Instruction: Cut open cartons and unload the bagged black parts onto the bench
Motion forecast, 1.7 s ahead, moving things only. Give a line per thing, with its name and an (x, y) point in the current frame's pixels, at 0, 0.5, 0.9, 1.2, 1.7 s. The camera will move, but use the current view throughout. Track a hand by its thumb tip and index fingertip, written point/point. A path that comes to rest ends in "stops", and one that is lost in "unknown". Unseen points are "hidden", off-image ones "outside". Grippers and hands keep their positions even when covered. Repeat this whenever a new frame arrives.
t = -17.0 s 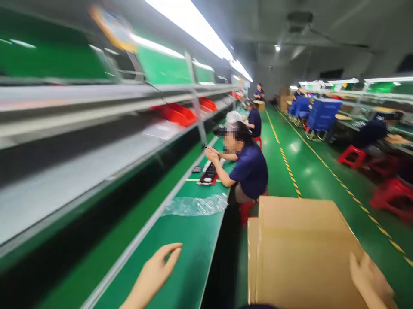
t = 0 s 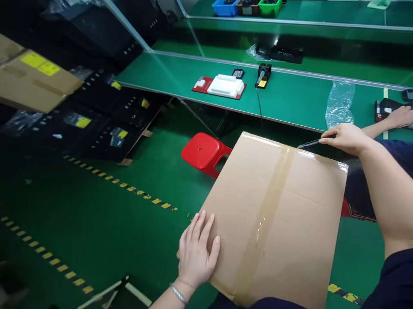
slim black cutting tool: (310, 143) (295, 265) outside outside outside
left hand: (215, 235)/(214, 214) (221, 237)/(220, 213) (219, 241)/(226, 214) stops
right hand: (320, 142)/(322, 141) (303, 290)/(302, 263) outside outside outside

